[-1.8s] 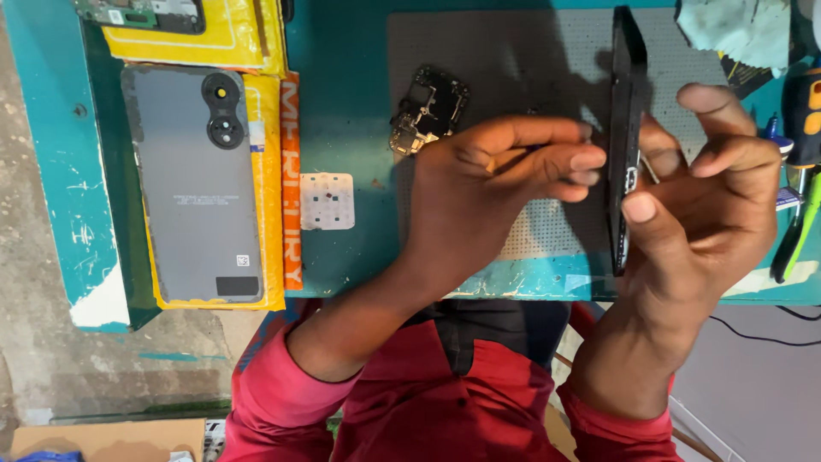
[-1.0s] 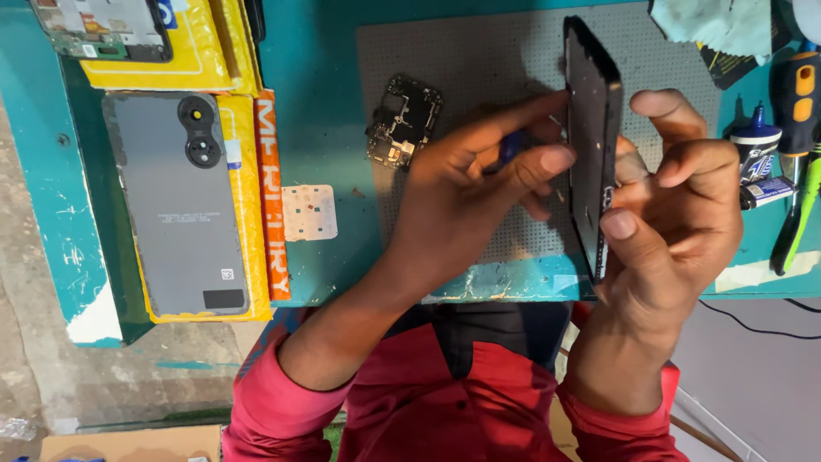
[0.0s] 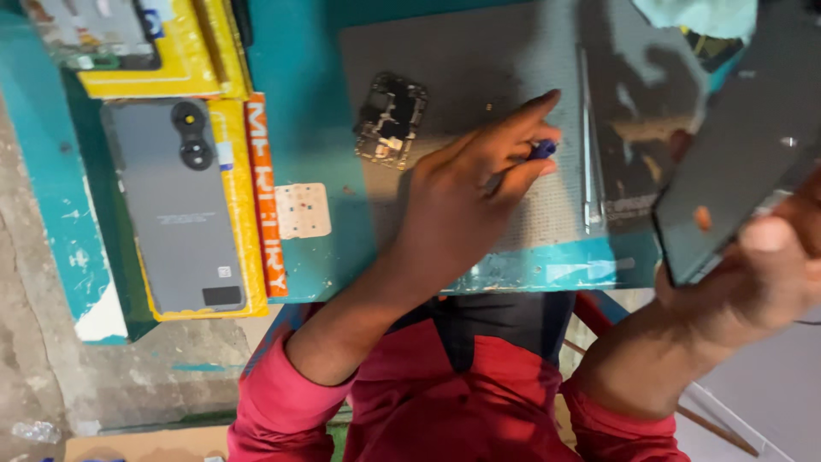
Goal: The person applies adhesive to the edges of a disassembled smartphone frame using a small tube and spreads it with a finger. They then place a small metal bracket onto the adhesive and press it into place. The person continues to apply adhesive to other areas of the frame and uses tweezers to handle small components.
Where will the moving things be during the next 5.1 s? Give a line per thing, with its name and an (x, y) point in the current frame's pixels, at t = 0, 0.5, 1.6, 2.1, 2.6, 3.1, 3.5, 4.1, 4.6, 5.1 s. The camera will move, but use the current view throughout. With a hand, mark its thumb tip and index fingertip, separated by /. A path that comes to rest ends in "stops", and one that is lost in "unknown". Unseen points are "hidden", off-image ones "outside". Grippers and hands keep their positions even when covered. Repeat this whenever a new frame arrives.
black smartphone frame with silver inside: (741, 148) (759, 180) (597, 166) (594, 168) (588, 158) (587, 160) (586, 160) (590, 159) (581, 158) (581, 154)
small blue glue cap: (543, 150) (677, 123) stops
left hand: (559, 162)/(554, 97) (694, 176)/(697, 88) (586, 217)/(578, 97) (573, 205)/(576, 103) (581, 213)/(568, 97) (585, 226)/(561, 94) (586, 230)/(559, 97) (589, 236)/(561, 105) (583, 230)/(554, 96) (589, 233)/(555, 97)
right hand: (753, 224)/(770, 162) (760, 255)/outside (596, 235)/(618, 203) (586, 233)/(608, 201) (591, 213)/(601, 196) (588, 212)/(603, 206) (588, 214)/(600, 207) (586, 231)/(609, 224) (582, 223)/(603, 209) (579, 215)/(600, 210)

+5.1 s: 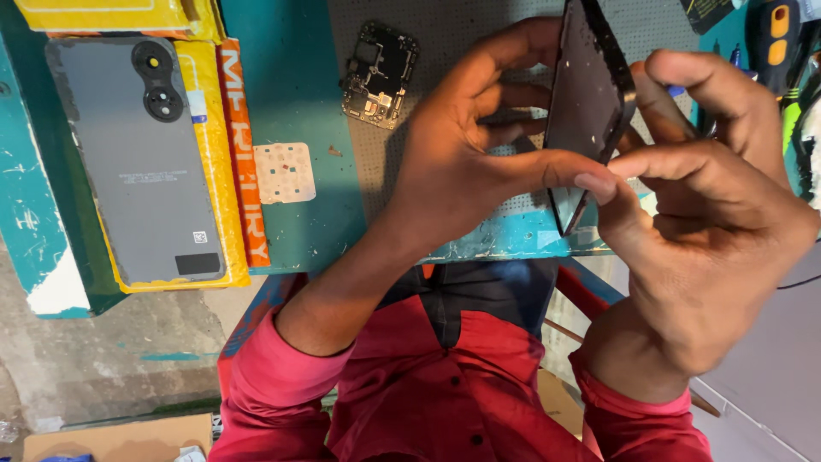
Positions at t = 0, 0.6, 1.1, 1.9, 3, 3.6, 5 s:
black smartphone frame with silver inside: (588, 105) (585, 100) (605, 153) (596, 166) (588, 100) (578, 91) (575, 106)
left hand: (596, 188)/(558, 47) (585, 215)/(558, 37) (566, 250)/(583, 29) (594, 279)/(610, 40) (591, 226)/(564, 16) (577, 205)/(525, 36) (582, 183)/(521, 35)
right hand: (585, 171)/(608, 164) (595, 195)/(611, 181) (591, 233)/(612, 216) (568, 262)/(601, 244) (597, 201)/(622, 184) (591, 197)/(613, 170) (588, 178)/(603, 163)

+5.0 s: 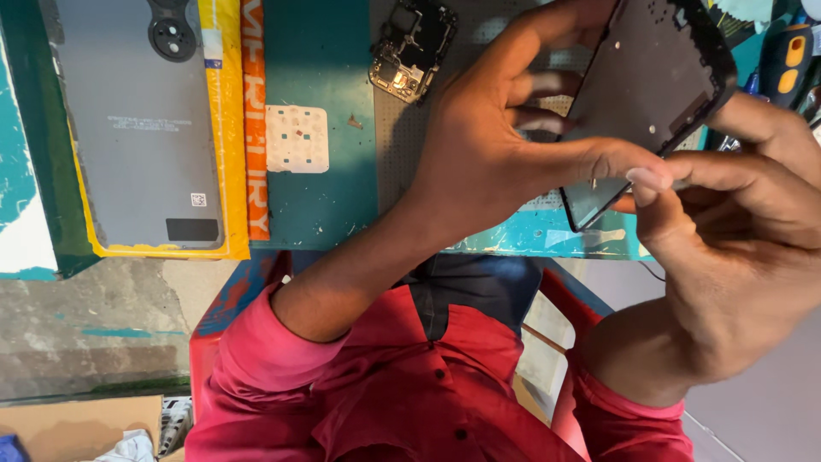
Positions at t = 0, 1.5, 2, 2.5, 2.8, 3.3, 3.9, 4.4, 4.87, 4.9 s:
black smartphone frame with silver inside: (641, 100) (637, 101) (594, 130) (575, 117) (546, 142) (482, 149) (472, 172) (489, 160) (525, 174) (531, 178)
metal tweezers: hidden hidden outside outside outside outside (703, 82) (682, 86) stops
left hand: (642, 179)/(596, 19) (629, 180)/(593, 23) (599, 236)/(666, 57) (496, 113)/(539, 105) (511, 114)/(557, 112) (526, 160)/(501, 75) (496, 179)/(442, 82) (515, 162)/(468, 80) (484, 148)/(458, 89) (479, 151)/(458, 95)
right hand: (637, 177)/(655, 163) (652, 183)/(675, 163) (565, 254)/(760, 183) (548, 238)/(735, 221) (555, 237)/(620, 218) (590, 215)/(669, 192) (654, 166)/(679, 149) (579, 180)/(603, 153) (583, 168)/(588, 141) (582, 164)/(586, 137)

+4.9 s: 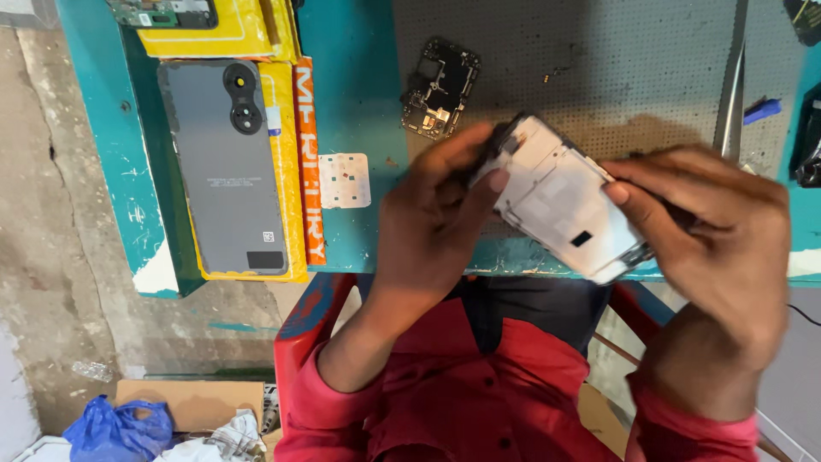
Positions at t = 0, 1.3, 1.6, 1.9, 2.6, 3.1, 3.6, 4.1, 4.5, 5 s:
black smartphone frame with silver inside: (567, 199) (544, 185) stops
small thin black bracket: hidden (568, 112) (565, 85) (539, 86) (547, 136) (542, 130) (508, 126) (494, 124) (490, 124) (489, 115)
left hand: (498, 182)/(480, 132) (480, 162)/(467, 139) (501, 109)/(504, 78) (509, 115)/(521, 81) (512, 145)/(523, 115) (510, 157)/(517, 124) (477, 160)/(483, 144) (483, 157)/(485, 146) (490, 154)/(487, 146) (490, 155)/(486, 147)
right hand: (613, 186)/(615, 160) (600, 125)/(587, 103) (592, 90)/(574, 63) (599, 93)/(577, 87) (616, 162)/(599, 153) (607, 169)/(595, 159) (571, 181)/(563, 156) (559, 182)/(542, 164) (544, 178)/(532, 159) (548, 177)/(530, 151)

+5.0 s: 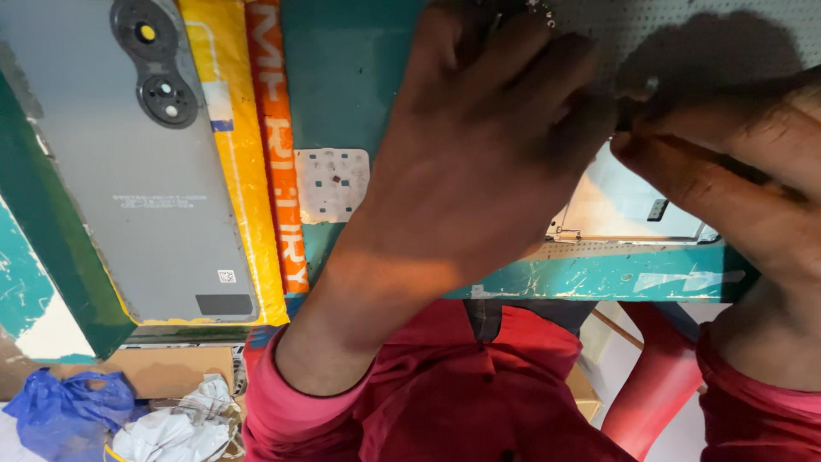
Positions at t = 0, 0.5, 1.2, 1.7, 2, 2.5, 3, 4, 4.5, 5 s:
black glue tube with blue nozzle: hidden hidden hidden outside outside outside (756, 284) (673, 320) (692, 281) (709, 174)
small thin black bracket: (625, 113) (628, 115) (682, 48) (698, 42) stops
left hand: (567, 145)/(562, 130) (551, 169)/(575, 142) (561, 206)/(578, 131) (598, 181)/(607, 132) (619, 179)/(632, 141) (734, 393)/(812, 304) (666, 328)/(693, 261) (574, 327)/(613, 318) (585, 301)/(597, 262) (510, 214)/(537, 161)
right hand: (636, 170)/(621, 132) (634, 164)/(626, 133) (700, 120)/(691, 92) outside outside (732, 317)/(796, 317) (696, 337)/(721, 336) (656, 305)/(693, 267) (690, 273)/(721, 236) (711, 188)/(760, 164)

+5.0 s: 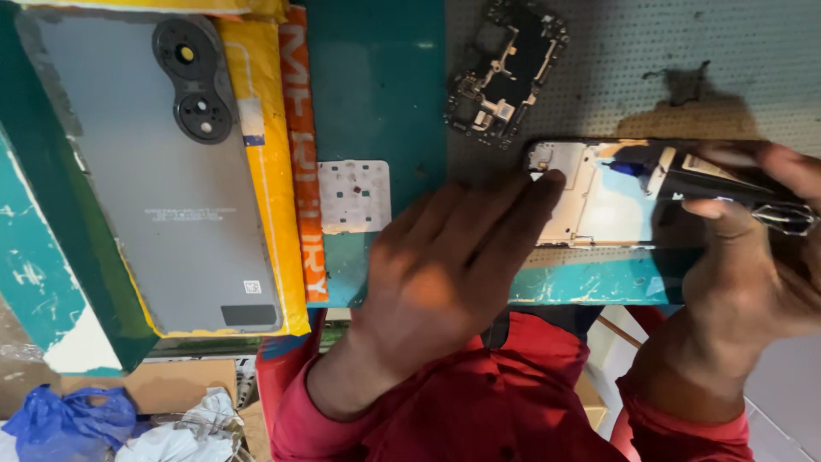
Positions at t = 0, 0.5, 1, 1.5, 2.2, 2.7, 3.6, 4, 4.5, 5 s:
black glue tube with blue nozzle: (706, 186) (695, 181) (698, 178) (697, 179) (697, 178) (779, 188) outside outside outside outside
left hand: (523, 225)/(552, 174) (522, 224)/(542, 164) (513, 224)/(537, 164) (518, 223)/(538, 165) (518, 222)/(540, 166) (519, 206)/(542, 158) outside outside outside outside
right hand: (708, 199)/(753, 177) (707, 193)/(747, 177) (708, 187)/(741, 179) (707, 187)/(733, 184) (703, 182)/(724, 183) (754, 176)/(782, 163) outside outside outside outside

